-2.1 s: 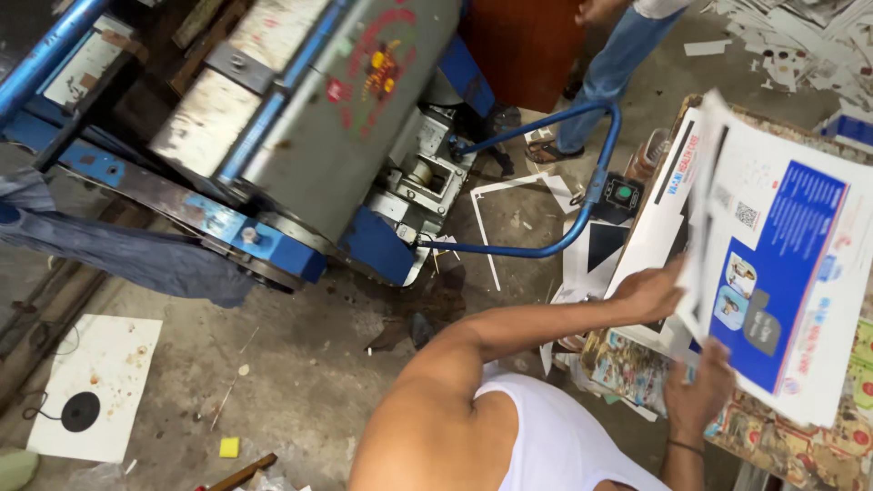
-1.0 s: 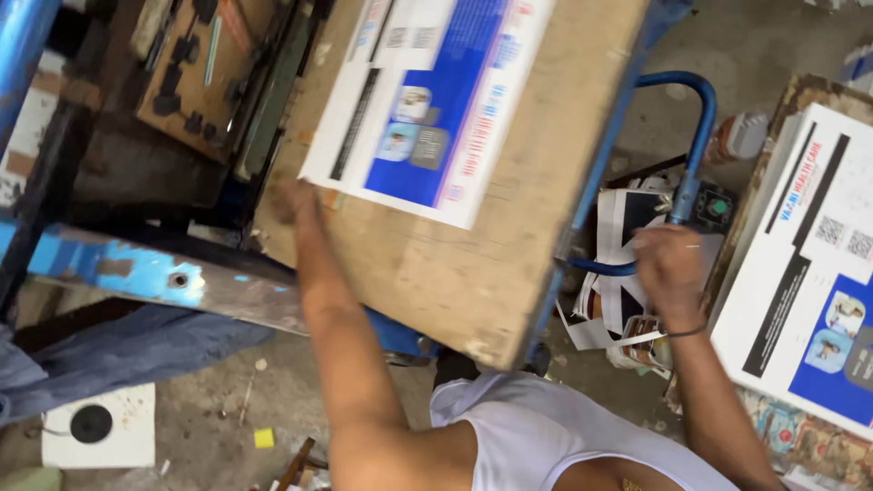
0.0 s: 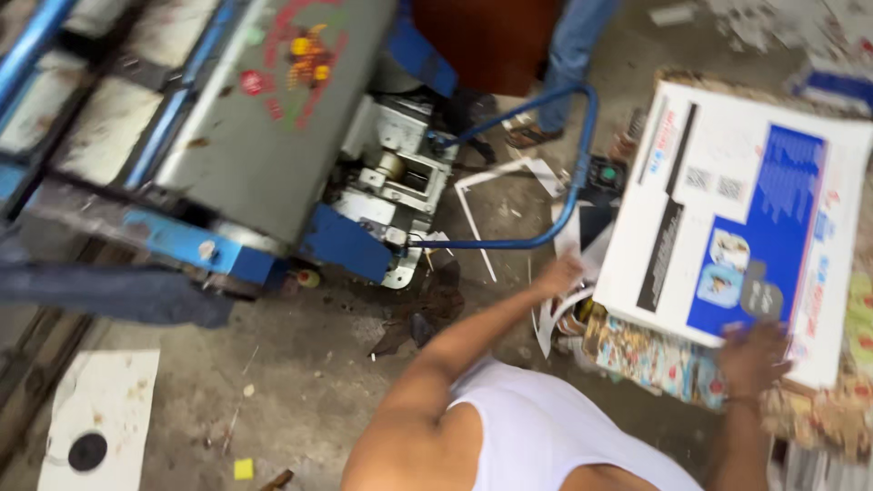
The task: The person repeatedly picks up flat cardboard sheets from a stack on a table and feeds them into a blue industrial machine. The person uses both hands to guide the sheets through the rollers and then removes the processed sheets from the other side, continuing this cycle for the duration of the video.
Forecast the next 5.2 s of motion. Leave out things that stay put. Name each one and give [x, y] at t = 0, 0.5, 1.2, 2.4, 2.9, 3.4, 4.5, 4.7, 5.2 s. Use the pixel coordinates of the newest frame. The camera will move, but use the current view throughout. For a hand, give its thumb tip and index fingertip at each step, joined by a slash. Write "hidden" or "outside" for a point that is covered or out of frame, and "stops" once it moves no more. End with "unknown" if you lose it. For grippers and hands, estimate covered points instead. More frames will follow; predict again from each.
blue and white printed sheet: [737, 225] [738, 166] [374, 52] hidden hidden [342, 17] hidden hidden hidden
blue and white printed sheet: hidden [706, 198] [706, 198] [717, 202] [749, 196] [636, 90] hidden hidden hidden
blue and white printed sheet: hidden hidden hidden hidden [695, 184] [695, 184] [695, 184] [695, 184] [749, 201]
left hand: [588, 267]/[580, 241] [657, 242]/[675, 188] [272, 135]/[274, 130] [543, 241]/[548, 215] [686, 246]/[707, 196] [433, 131]/[435, 106] [120, 169]/[115, 155] [318, 167]/[326, 157] [656, 260]/[638, 219]
right hand: [718, 321]/[748, 313] [682, 320]/[713, 301] [397, 147]/[381, 122] [726, 275]/[765, 270] [681, 305]/[713, 287] [578, 204]/[596, 181] [629, 169]/[662, 152] [668, 213]/[668, 191] [655, 293]/[685, 259]

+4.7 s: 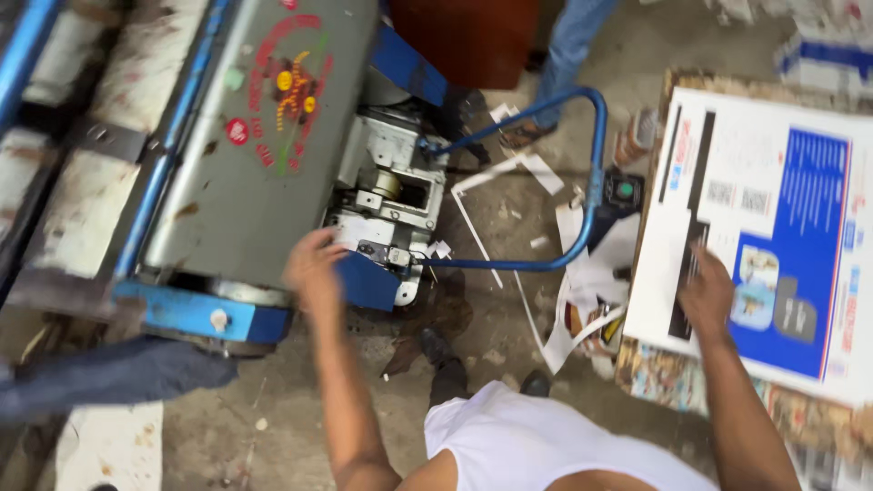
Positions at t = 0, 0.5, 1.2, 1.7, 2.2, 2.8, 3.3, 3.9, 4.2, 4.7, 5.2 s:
blue and white printed sheet: [764, 239] [802, 271] [475, 89] [313, 81] hidden hidden [283, 166] hidden hidden hidden hidden
blue and white printed sheet: hidden hidden [741, 224] [741, 224] [741, 224] [754, 229] [752, 209] [379, 98] [321, 89] hidden hidden
blue and white printed sheet: hidden hidden hidden hidden hidden hidden [733, 237] [733, 237] [733, 237] [733, 237] [787, 244]
left hand: [320, 250]/[328, 236] [692, 322]/[670, 279] [360, 183]/[360, 168] [219, 175]/[215, 173] [186, 254]/[184, 240] [646, 313]/[625, 280] [650, 247]/[671, 203] [275, 178]/[275, 175] [225, 176]/[225, 174] [305, 232]/[304, 222] [667, 306]/[645, 270]
right hand: [704, 273]/[703, 249] [694, 359]/[725, 322] [547, 238]/[530, 211] [453, 187]/[451, 180] [520, 328]/[506, 315] [688, 348]/[727, 317] [729, 337]/[770, 326] [422, 185]/[404, 161] [493, 195]/[494, 189] [573, 341]/[563, 334] [690, 340]/[724, 310]

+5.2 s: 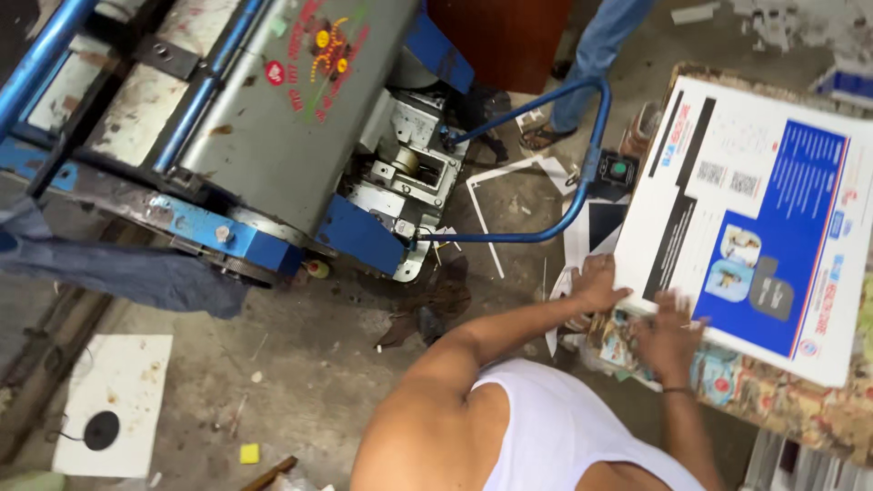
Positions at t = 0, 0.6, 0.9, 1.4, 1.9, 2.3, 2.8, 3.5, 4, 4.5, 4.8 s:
blue and white printed sheet: [747, 225] [654, 145] [474, 22] [345, 27] hidden hidden hidden hidden hidden hidden hidden
blue and white printed sheet: hidden hidden [719, 217] [719, 217] [719, 217] [688, 214] [744, 201] [407, 32] [308, 18] hidden hidden
blue and white printed sheet: hidden hidden hidden hidden hidden hidden [684, 185] [684, 185] [684, 185] [711, 183] [732, 190]
left hand: [627, 282]/[610, 245] [542, 163]/[562, 128] [359, 107]/[362, 93] [240, 99]/[241, 101] [219, 158]/[216, 145] [570, 246]/[561, 224] [663, 239]/[677, 194] [308, 109]/[311, 101] [206, 92]/[209, 88] [355, 148]/[362, 138] [578, 233]/[588, 216]
right hand: [642, 314]/[679, 288] [640, 266]/[686, 252] [503, 158]/[495, 135] [434, 117]/[433, 109] [494, 291]/[482, 280] [703, 249]/[725, 242] [652, 295]/[685, 267] [445, 125]/[430, 104] [613, 185]/[624, 175] [645, 256]/[649, 233] [763, 281]/[794, 280]

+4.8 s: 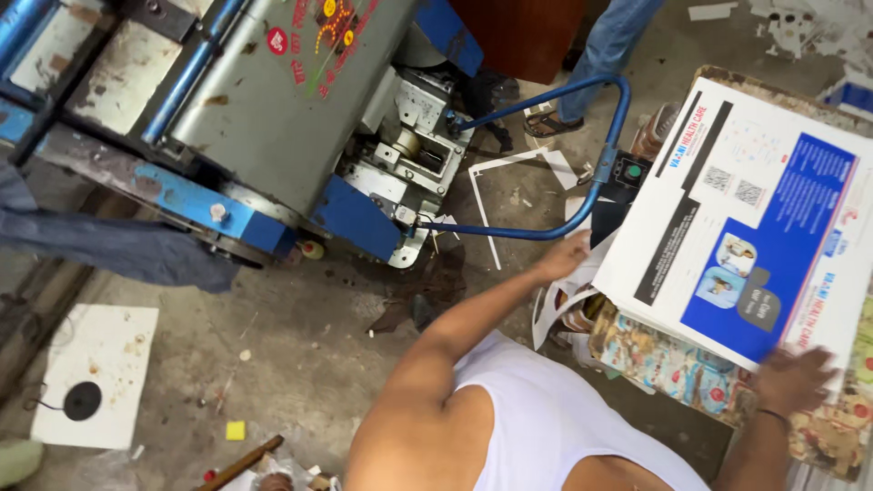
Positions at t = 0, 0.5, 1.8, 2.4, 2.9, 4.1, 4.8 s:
blue and white printed sheet: [743, 229] [758, 197] hidden hidden hidden hidden hidden
blue and white printed sheet: hidden [715, 212] [715, 212] [744, 229] [756, 231] outside hidden
blue and white printed sheet: hidden hidden hidden hidden [716, 212] [716, 212] [743, 208]
left hand: [578, 262]/[590, 245] [668, 251]/[698, 201] [138, 113]/[135, 109] [578, 258]/[586, 239] [685, 256]/[710, 209] [200, 96]/[196, 84] [617, 268]/[598, 239]
right hand: [767, 337]/[799, 340] [671, 323]/[706, 311] [520, 252]/[510, 244] [744, 322]/[761, 305] [680, 329]/[714, 313] [566, 201]/[569, 203] [747, 267]/[782, 260]

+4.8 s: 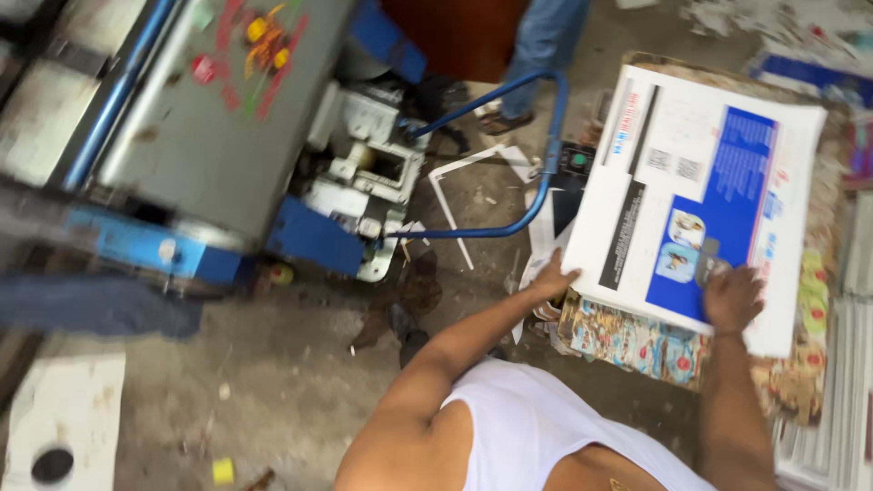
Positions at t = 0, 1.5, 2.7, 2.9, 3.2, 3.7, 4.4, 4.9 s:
blue and white printed sheet: [696, 205] [328, 38] hidden hidden [253, 80] hidden hidden hidden
blue and white printed sheet: hidden [535, 102] [735, 229] [722, 227] [637, 168] [323, 17] hidden hidden
blue and white printed sheet: hidden hidden hidden hidden [698, 239] [698, 239] [698, 239] [725, 226]
left hand: [582, 274]/[561, 246] [229, 122]/[228, 121] [608, 276]/[595, 245] [638, 253]/[640, 218] [543, 189]/[561, 160] [268, 123]/[270, 117] [134, 159]/[124, 150] [576, 260]/[583, 240]
right hand: [706, 263]/[739, 253] [413, 137]/[406, 125] [619, 324]/[648, 290] [637, 322]/[665, 298] [628, 280]/[666, 270] [415, 147]/[400, 127] [485, 277]/[480, 269] [747, 311]/[778, 305]

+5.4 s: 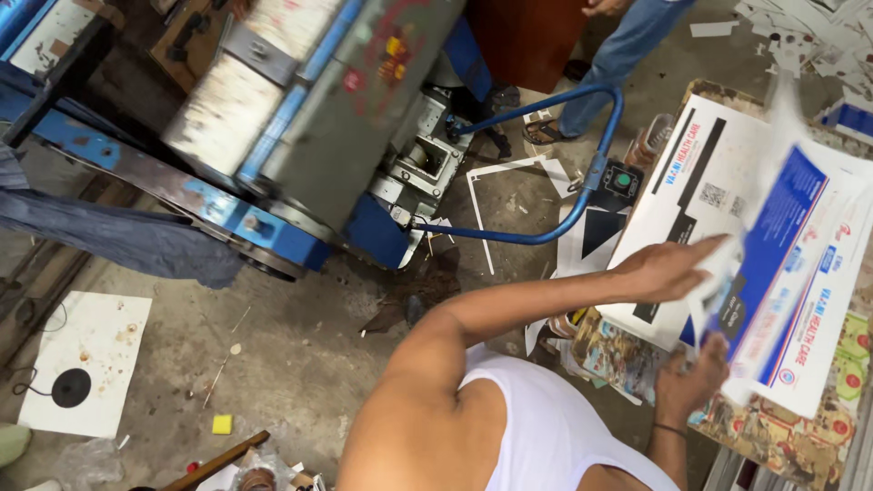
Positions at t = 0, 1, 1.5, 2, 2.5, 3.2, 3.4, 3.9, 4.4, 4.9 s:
blue and white printed sheet: [771, 252] [422, 30] hidden hidden hidden hidden hidden hidden hidden hidden
blue and white printed sheet: [716, 232] [716, 232] [716, 232] [775, 270] [783, 239] [445, 25] [430, 30] hidden hidden hidden
blue and white printed sheet: hidden hidden hidden hidden [730, 224] [730, 224] [730, 224] [730, 224] [764, 242] [801, 241]
left hand: [697, 276]/[721, 229] [283, 68]/[283, 64] [190, 122]/[184, 103] [607, 271]/[613, 249] [696, 279]/[722, 232] [335, 83]/[337, 74] [304, 75]/[301, 72] [193, 94]/[184, 85] [598, 256]/[608, 246] [727, 275]/[760, 229]
right hand: [678, 343]/[715, 330] [470, 115]/[469, 106] [665, 226]/[697, 213] [788, 355]/[815, 342] [675, 335]/[712, 320] [467, 126]/[458, 99] [474, 113]/[472, 99] [515, 257]/[512, 249] [767, 319]/[806, 316] [697, 342]/[735, 328]

